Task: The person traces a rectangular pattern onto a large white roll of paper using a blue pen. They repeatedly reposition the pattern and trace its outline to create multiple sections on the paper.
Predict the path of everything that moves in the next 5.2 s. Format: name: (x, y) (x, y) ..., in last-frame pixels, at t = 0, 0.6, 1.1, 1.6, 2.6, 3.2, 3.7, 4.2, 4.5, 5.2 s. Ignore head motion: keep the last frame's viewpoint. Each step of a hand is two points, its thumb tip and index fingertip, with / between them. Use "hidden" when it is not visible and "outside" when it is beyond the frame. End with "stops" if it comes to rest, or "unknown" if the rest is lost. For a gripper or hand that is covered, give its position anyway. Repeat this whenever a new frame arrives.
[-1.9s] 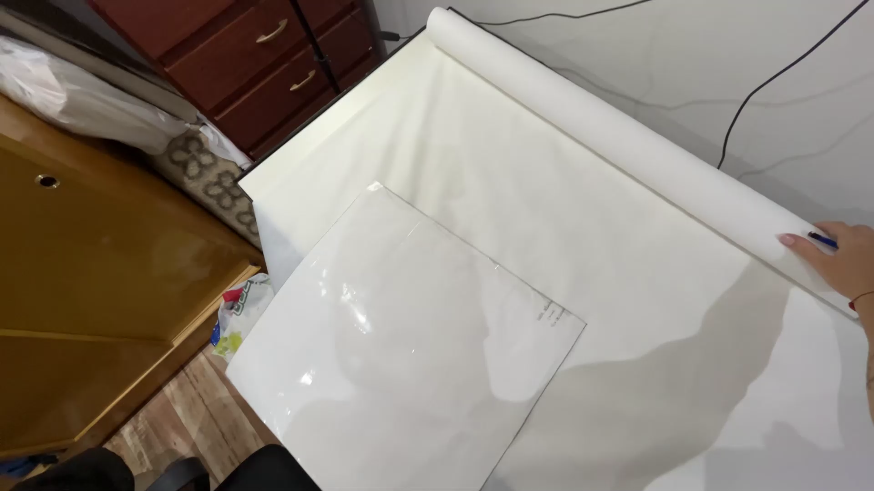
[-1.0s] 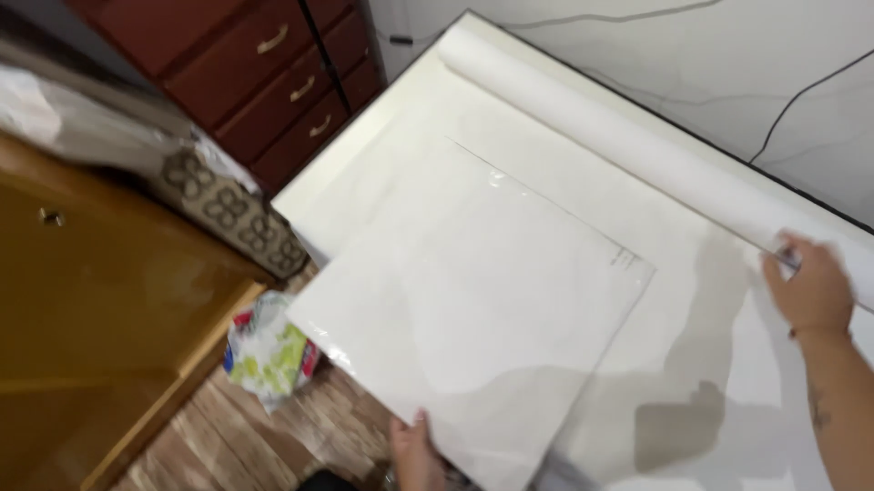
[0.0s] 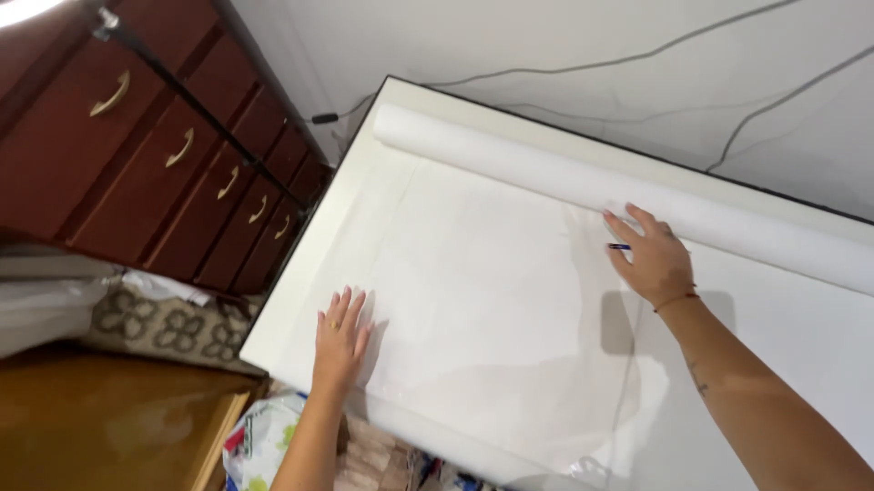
clear plastic rectangular pattern: (498, 316) (481, 298) (474, 304) (471, 295) (430, 247) (428, 250) (428, 257) (435, 260) (436, 255) (444, 266)
blue pen: (620, 247) (637, 148) (634, 134) (630, 139) (500, 292) (537, 338) (544, 383) (534, 411) stops
large roll of white paper: (628, 199) (582, 134) (572, 127) (554, 117) (484, 120) stops
left hand: (372, 324)/(366, 294) (343, 340)/(331, 299) (329, 352)/(318, 309) (338, 340)/(330, 300) (305, 331)/(304, 291) (368, 356)/(360, 310) (367, 355)/(358, 317) (361, 356)/(351, 311) (358, 357)/(346, 312) (355, 358)/(338, 313)
right hand: (613, 251)/(608, 216) (600, 172)/(633, 137) (602, 160)/(630, 129) (624, 154)/(624, 122) (467, 313)/(495, 277) (502, 354)/(520, 323) (511, 397)/(530, 368) (499, 426)/(518, 391) (498, 427)/(518, 391) (504, 435)/(526, 394)

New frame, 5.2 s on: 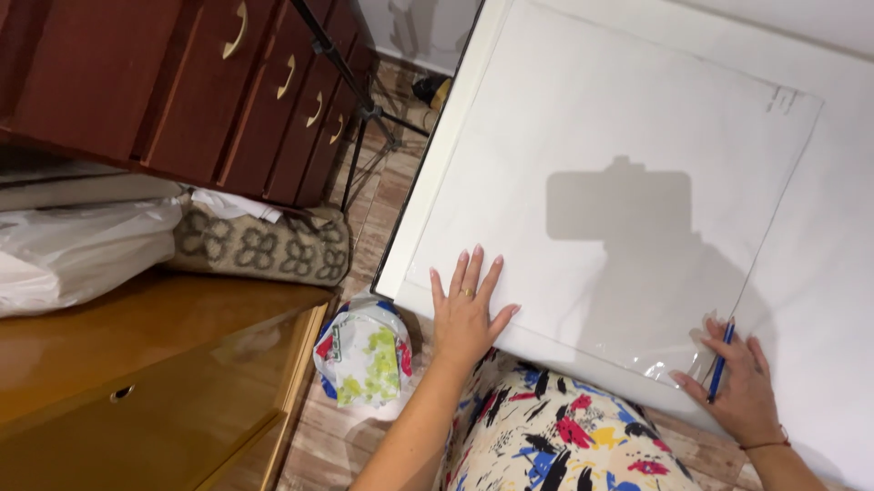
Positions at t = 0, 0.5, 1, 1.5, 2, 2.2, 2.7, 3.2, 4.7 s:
clear plastic rectangular pattern: (617, 198) (612, 200) (600, 197) (603, 196) (606, 195) (608, 191) (611, 187) (604, 195) (582, 174)
right hand: (679, 382)/(708, 341) (680, 380)/(710, 339) (679, 377)/(711, 341) (678, 377)/(709, 340) (679, 377)/(710, 339) (680, 378)/(709, 340) (681, 378)/(711, 342) (680, 377)/(708, 340) (697, 371)/(709, 344)

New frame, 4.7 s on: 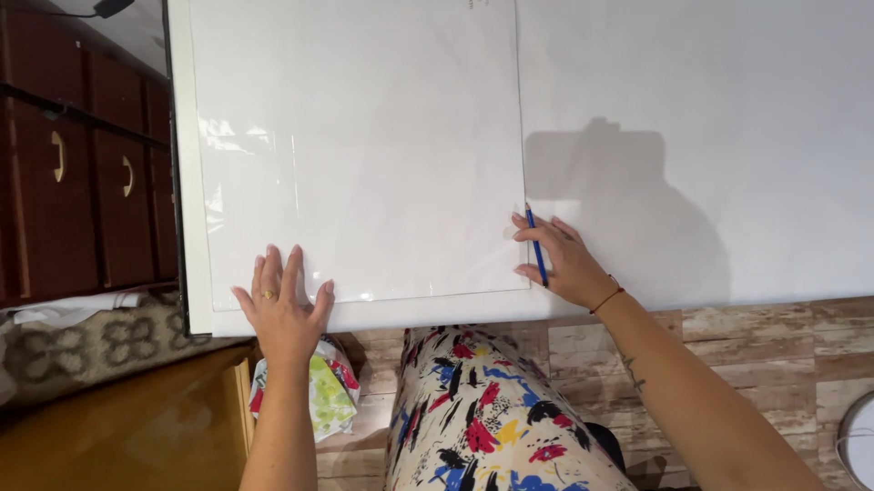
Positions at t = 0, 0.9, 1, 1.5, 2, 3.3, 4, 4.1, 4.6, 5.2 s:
clear plastic rectangular pattern: (362, 136) (364, 157) (365, 154) (360, 163) (346, 118) stops
blue pen: (537, 245) (536, 251) (534, 247) (533, 246) (535, 248) outside outside outside outside outside
left hand: (330, 286)/(298, 251) (322, 287)/(290, 252) (322, 289)/(287, 254) (300, 275)/(282, 254) (263, 101)/(240, 72) (267, 42)/(230, 12) (257, 45)/(225, 14) (257, 46)/(225, 16) (257, 45)/(227, 5) (256, 54)/(232, 15)
right hand: (514, 271)/(515, 242) (518, 274)/(518, 248) (518, 273)/(519, 249) (517, 274)/(517, 249) (515, 274)/(513, 245) outside outside outside outside outside

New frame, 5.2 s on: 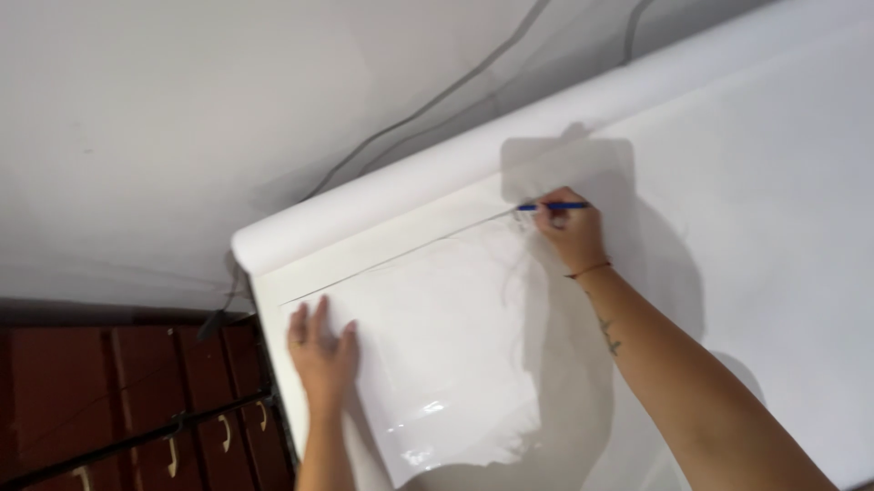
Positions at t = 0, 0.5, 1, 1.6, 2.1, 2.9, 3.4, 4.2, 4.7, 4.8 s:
blue pen: (553, 206) (555, 201) (585, 176) (591, 190) (624, 286) (677, 353) (634, 315) (720, 481) outside outside
left hand: (348, 327)/(322, 303) (546, 238)/(542, 238) (560, 231)/(552, 206) (562, 230)/(551, 205) (562, 232)/(551, 208) (556, 235)/(552, 210) (576, 232)/(548, 211) (583, 231)/(552, 210) stops
right hand: (540, 210)/(541, 206) (542, 205)/(543, 202) (573, 183)/(573, 179) (579, 192)/(578, 188) (608, 282)/(612, 280) (661, 351)/(657, 342) (627, 314)/(623, 310) (707, 478)/(697, 467) outside outside

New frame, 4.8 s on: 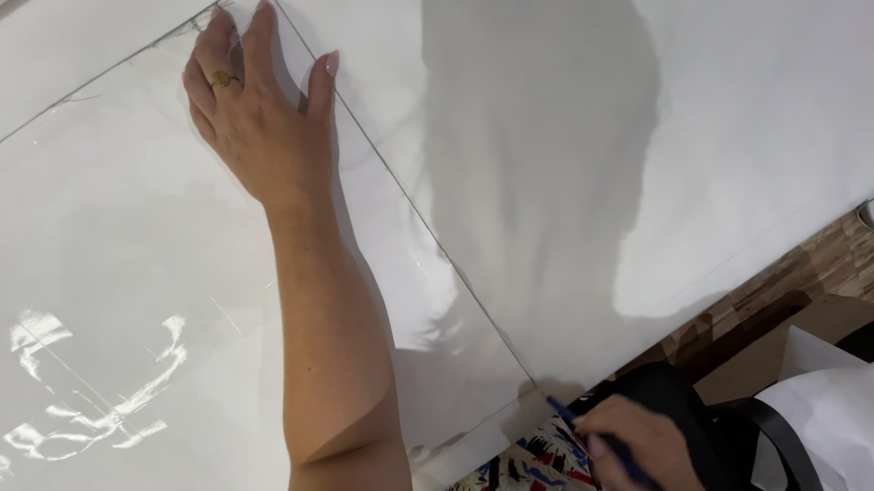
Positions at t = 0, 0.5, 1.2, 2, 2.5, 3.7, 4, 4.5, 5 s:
clear plastic rectangular pattern: (191, 286) (205, 346) (531, 189) (621, 95) (605, 81) (602, 85) (587, 98) (574, 100) (581, 95)
blue pen: (598, 439) (506, 355) (787, 227) outside outside outside (873, 69) outside outside
left hand: (333, 49)/(265, 13) (216, 84)/(211, 63) (394, 467)/(388, 436) (651, 361)/(630, 326) (619, 330)/(592, 304) (624, 335)/(592, 309) (631, 337)/(587, 296) (609, 327)/(583, 295) (620, 334)/(586, 298)
right hand: (597, 436)/(574, 429) (468, 369)/(472, 342) (746, 217)/(749, 216) (840, 80)/(854, 94) (824, 90)/(845, 85) (820, 84)/(840, 85) (832, 94)/(856, 92) (849, 151)/(859, 114) (856, 146)/outside

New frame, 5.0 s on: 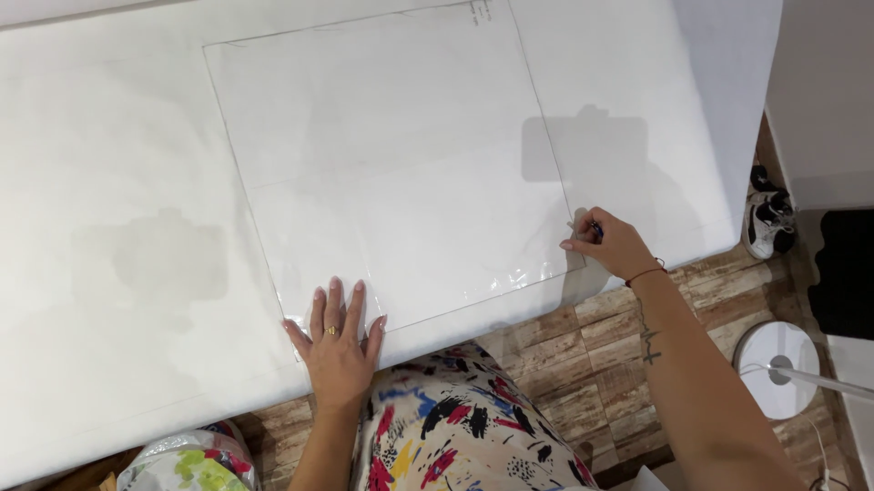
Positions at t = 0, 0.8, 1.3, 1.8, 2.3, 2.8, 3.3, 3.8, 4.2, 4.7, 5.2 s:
blue pen: (594, 233) (595, 233) (498, 179) (382, 114) (242, 35) (240, 35) (279, 36) (404, 21) (485, 8) (499, 13) (504, 8)
left hand: (381, 322)/(359, 285) (317, 159)/(295, 131) (297, 101)/(268, 64) (302, 103)/(269, 63) (298, 104)/(267, 66) (300, 107)/(269, 70) (298, 100)/(263, 62) (302, 101)/(265, 59) (305, 105)/(269, 62) (293, 112)/(261, 57) (491, 65)/(485, 31)

